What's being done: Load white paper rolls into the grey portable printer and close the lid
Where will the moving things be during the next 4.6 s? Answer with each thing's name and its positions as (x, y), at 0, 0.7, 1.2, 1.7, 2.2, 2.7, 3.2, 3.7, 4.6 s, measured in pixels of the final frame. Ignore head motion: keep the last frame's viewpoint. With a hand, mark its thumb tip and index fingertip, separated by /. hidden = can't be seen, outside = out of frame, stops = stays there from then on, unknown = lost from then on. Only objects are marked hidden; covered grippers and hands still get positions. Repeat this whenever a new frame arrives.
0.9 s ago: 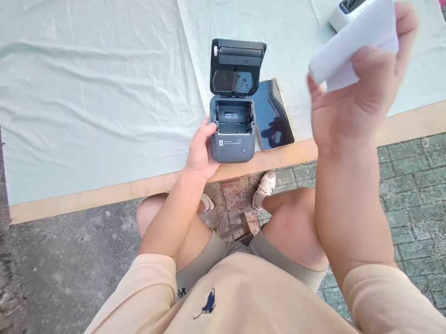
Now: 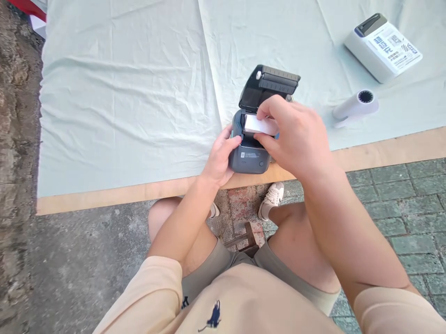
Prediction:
white paper roll with small core: (259, 124) (244, 138) (253, 150) (247, 157) (251, 137) (260, 144) (334, 104) (317, 109) (317, 109)
white paper roll with wide black core: (355, 107) (355, 107) (355, 107) (355, 107) (355, 107) (355, 107) (355, 107) (355, 107) (369, 85)
left hand: (242, 133)/(245, 127) (240, 137)/(241, 129) (247, 145)/(243, 130) (224, 130)/(239, 129) (223, 127)/(240, 128) (245, 137)/(247, 127) (234, 130)/(243, 129) stops
right hand: (260, 135)/(258, 124) (246, 145)/(248, 154) (308, 80)/(303, 64) (248, 137)/(249, 115) (271, 113)/(282, 111) (260, 141)/(250, 131) (323, 102)/(338, 89) (306, 110)/(318, 91) (368, 95)/(375, 67)

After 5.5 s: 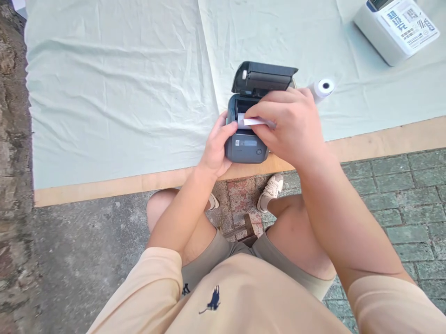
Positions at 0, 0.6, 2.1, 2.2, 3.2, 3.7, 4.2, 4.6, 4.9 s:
white paper roll with small core: (320, 90) (320, 90) (320, 90) (320, 90) (320, 90) (320, 90) (330, 92) (314, 87) (259, 115)
white paper roll with wide black core: (254, 120) (251, 146) (263, 123) (338, 77) hidden hidden hidden (363, 102) (363, 102)
left hand: (235, 116)/(240, 114) (248, 137)/(242, 114) (238, 121)/(244, 117) (233, 117)/(242, 118) (233, 115)/(243, 115) (233, 117)/(241, 117) (235, 117)/(245, 116) stops
right hand: (249, 122)/(243, 126) (279, 97)/(283, 84) (267, 129)/(267, 109) (329, 98)/(341, 61) unknown

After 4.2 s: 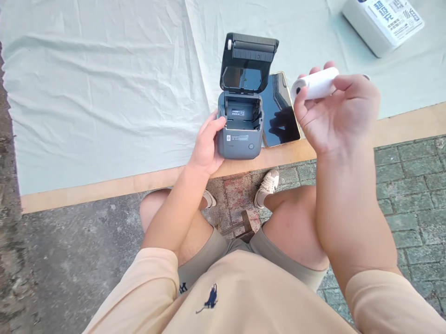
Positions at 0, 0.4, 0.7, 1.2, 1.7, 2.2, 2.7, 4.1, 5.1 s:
white paper roll with small core: (316, 84) (300, 78) (247, 110) (243, 112) (237, 122) (243, 145) (236, 148) (339, 86) (300, 88)
left hand: (224, 113)/(234, 113) (224, 113)/(235, 113) (227, 113)/(232, 112) (223, 113)/(231, 115) (230, 121)/(231, 112) (236, 140)/(233, 113) (216, 115)/(228, 117) (232, 116)/(239, 113) (233, 117)/(239, 112)
right hand: (331, 83)/(329, 64) (289, 85)/(329, 27) (250, 119)/(236, 100) (250, 116)/(236, 117) (240, 131)/(239, 140) (280, 59)/(274, 49) (236, 126)/(232, 100) (339, 84)/(339, 66) (326, 110)/(367, 73)

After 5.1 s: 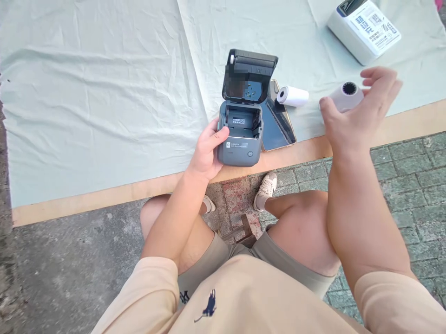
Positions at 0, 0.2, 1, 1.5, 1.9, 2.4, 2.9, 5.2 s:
white paper roll with small core: (293, 96) (293, 96) (293, 96) (293, 96) (293, 96) (293, 96) hidden (274, 101)
white paper roll with wide black core: (342, 97) (340, 94) (247, 121) (238, 132) (240, 149) (232, 151) (238, 129) (333, 98)
left hand: (230, 124)/(236, 118) (230, 122)/(236, 118) (234, 126)/(234, 117) (235, 135)/(227, 114) (234, 140)/(229, 116) (212, 123)/(222, 124) (222, 123)/(229, 121) (228, 126)/(231, 117)
right hand: (319, 114)/(355, 80) (322, 104)/(343, 77) (249, 126)/(241, 120) (249, 123)/(255, 139) (274, 61)/(266, 67) (235, 134)/(235, 111) (255, 88)/(276, 104) (258, 120)/(265, 79)

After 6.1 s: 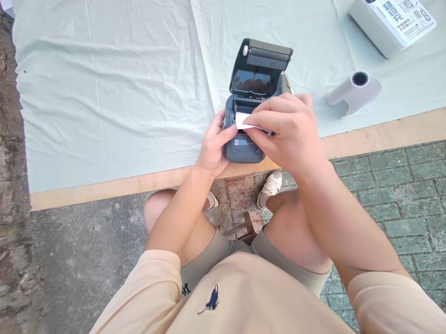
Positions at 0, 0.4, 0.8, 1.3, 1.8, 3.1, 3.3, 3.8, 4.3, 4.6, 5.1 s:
white paper roll with small core: (248, 121) (250, 131) (248, 146) (242, 146) (242, 146) (326, 81) (321, 78) (320, 88) stops
white paper roll with wide black core: (352, 90) (352, 90) (352, 90) (352, 90) (352, 90) (352, 90) (352, 90) (352, 90) (287, 104) (259, 111) (258, 121)
left hand: (239, 120)/(239, 111) (247, 132)/(239, 108) (244, 139)/(235, 110) (222, 116)/(235, 119) (220, 119)/(234, 118) (228, 115)/(240, 112) (224, 115)/(241, 112) (222, 114)/(240, 112) (230, 116)/(239, 112) (238, 120)/(242, 112) (241, 120)/(243, 114)
right hand: (246, 123)/(243, 132) (257, 128)/(258, 134) (271, 102)/(271, 70) (247, 129)/(248, 98) (249, 139)/(259, 105) (307, 95)/(317, 71) (306, 97)/(312, 74) (338, 99)/(382, 60) unknown

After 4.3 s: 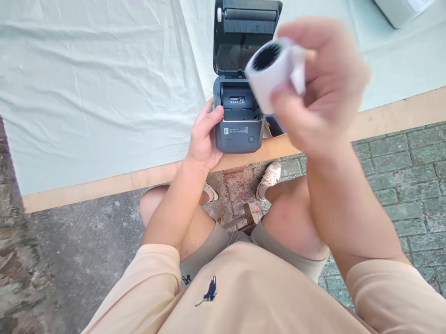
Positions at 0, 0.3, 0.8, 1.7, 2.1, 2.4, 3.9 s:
white paper roll with wide black core: (283, 86) (251, 95) (251, 107) (249, 124) (244, 141) (244, 143) hidden
left hand: (220, 103)/(231, 98) (230, 107)/(234, 98) (233, 108)/(235, 101) (240, 142)/(235, 98) (216, 100)/(231, 101) (218, 108)/(229, 97) (218, 100)/(232, 104)

